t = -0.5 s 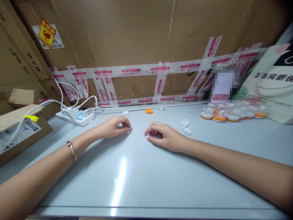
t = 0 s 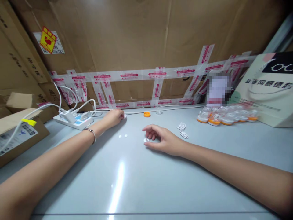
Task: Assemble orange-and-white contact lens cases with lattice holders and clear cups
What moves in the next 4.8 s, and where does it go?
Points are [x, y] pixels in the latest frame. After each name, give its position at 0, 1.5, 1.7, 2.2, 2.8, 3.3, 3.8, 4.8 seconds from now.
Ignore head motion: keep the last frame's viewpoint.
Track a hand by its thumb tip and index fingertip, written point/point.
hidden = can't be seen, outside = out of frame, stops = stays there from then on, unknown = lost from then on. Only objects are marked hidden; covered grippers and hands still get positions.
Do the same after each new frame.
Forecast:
white round lid disc: [125, 116] [146, 140] [145, 141] [146, 141] [146, 139] [148, 139] stops
left hand: [123, 117]/[124, 118] [133, 131]/[135, 133] [108, 126]/[109, 127] [99, 138]/[98, 137] [129, 131]/[130, 134] [146, 136]/[147, 138] [144, 139]/[148, 140] [141, 141]/[150, 139]
right hand: [146, 143]/[144, 133] [148, 144]/[146, 140] [147, 146]/[146, 141] [148, 146]/[145, 137] [147, 143]/[145, 139] [147, 143]/[145, 137] [148, 143]/[146, 138] [150, 141]/[149, 138]

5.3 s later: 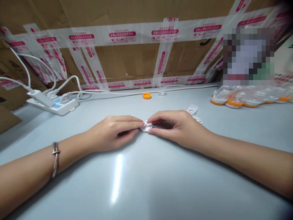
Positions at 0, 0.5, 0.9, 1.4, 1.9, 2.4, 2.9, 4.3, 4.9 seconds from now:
left hand: [136, 131]/[152, 129] [136, 131]/[150, 129] [136, 134]/[148, 131] [111, 129]/[111, 123] [113, 120]/[117, 123] [136, 125]/[141, 129] [131, 119]/[136, 121] [140, 119]/[142, 119] [139, 134]/[147, 129]
right hand: [149, 130]/[147, 128] [148, 130]/[146, 130] [149, 131]/[147, 132] [148, 133]/[145, 119] [149, 133]/[143, 121] [148, 131]/[145, 122] [149, 130]/[146, 122] [149, 121]/[139, 124] [152, 122]/[148, 126]

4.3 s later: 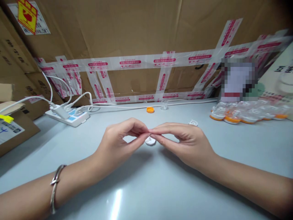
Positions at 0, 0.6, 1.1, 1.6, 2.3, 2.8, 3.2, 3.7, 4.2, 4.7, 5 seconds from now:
orange round cap: [150, 110] [150, 110] [150, 110] [150, 110] [150, 109] [143, 110] [143, 114] [143, 131] [145, 135] stops
left hand: [147, 134]/[149, 134] [146, 147]/[152, 143] [145, 146]/[151, 142] [144, 146]/[153, 141] [153, 114]/[152, 105] [146, 113]/[147, 110] [147, 117]/[148, 114] [143, 133]/[148, 128] [144, 140]/[149, 132] stops
right hand: [154, 137]/[146, 139] [157, 137]/[153, 139] [157, 138]/[152, 140] [158, 138]/[152, 140] [156, 150]/[152, 130] [155, 148]/[149, 134] [156, 148]/[149, 135] [153, 145]/[150, 139] stops

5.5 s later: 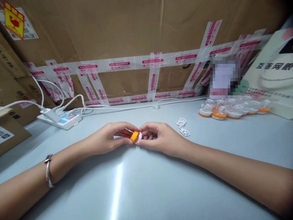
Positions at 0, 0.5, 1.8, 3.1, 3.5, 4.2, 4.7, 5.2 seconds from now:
white round lid disc: [139, 137] [139, 132] [141, 132] [141, 135] [139, 138] [135, 148] [135, 147] [137, 142]
left hand: [132, 141]/[139, 133] [131, 138]/[136, 129] [131, 141]/[138, 125] [126, 142]/[142, 133] [127, 146]/[142, 133] [131, 151]/[139, 136] [133, 146]/[140, 136] [135, 140]/[138, 135]
right hand: [137, 144]/[136, 136] [136, 140]/[137, 132] [139, 142]/[136, 132] [135, 147]/[139, 132] [134, 153]/[135, 136] [135, 147]/[134, 138] [134, 141]/[128, 139] [132, 142]/[129, 143]

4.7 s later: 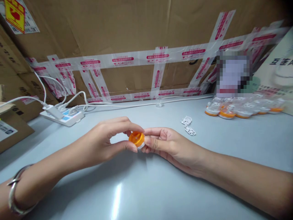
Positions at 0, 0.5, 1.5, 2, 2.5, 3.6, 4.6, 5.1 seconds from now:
white round lid disc: [141, 145] [142, 141] [147, 131] [147, 132] [149, 133] [150, 127] [147, 129] [142, 138]
orange round cap: [136, 139] [139, 135] [142, 131] [142, 133] [143, 132] [144, 128] [122, 139] [122, 139]
left hand: [137, 145]/[145, 134] [140, 139]/[142, 133] [138, 136]/[144, 128] [140, 139]/[140, 135] [141, 141]/[144, 128] [140, 136]/[145, 124] [129, 141]/[133, 132] [140, 143]/[146, 138]
right hand: [139, 140]/[133, 137] [137, 141]/[134, 142] [146, 128]/[141, 129] [146, 129]/[140, 128] [149, 127]/[143, 130] [153, 124]/[148, 125] [152, 125]/[149, 125] [145, 134]/[141, 136]

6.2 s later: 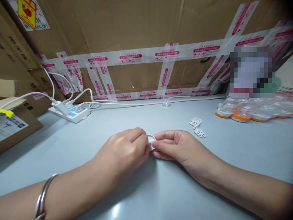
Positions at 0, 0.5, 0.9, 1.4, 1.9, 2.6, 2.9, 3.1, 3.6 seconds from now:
white round lid disc: [151, 142] [152, 140] [153, 139] [154, 136] [155, 135] [153, 132] [153, 130] [152, 133] [152, 135]
orange round cap: [129, 138] [129, 138] [129, 138] [129, 138] [129, 138] [129, 138] [129, 139] [131, 132] [143, 128]
left hand: [146, 143]/[147, 145] [148, 142]/[149, 143] [144, 139]/[149, 142] [144, 140]/[149, 140] [147, 142]/[151, 142] [135, 140]/[136, 128] [131, 148]/[138, 141] [132, 138]/[139, 131] [141, 135]/[151, 122]
right hand: [147, 144]/[148, 141] [150, 140]/[153, 142] [152, 138]/[154, 142] [153, 135]/[153, 138] [154, 134]/[154, 137] [154, 131]/[150, 129] [153, 136]/[150, 127] [150, 140]/[148, 128] [149, 143]/[145, 129]

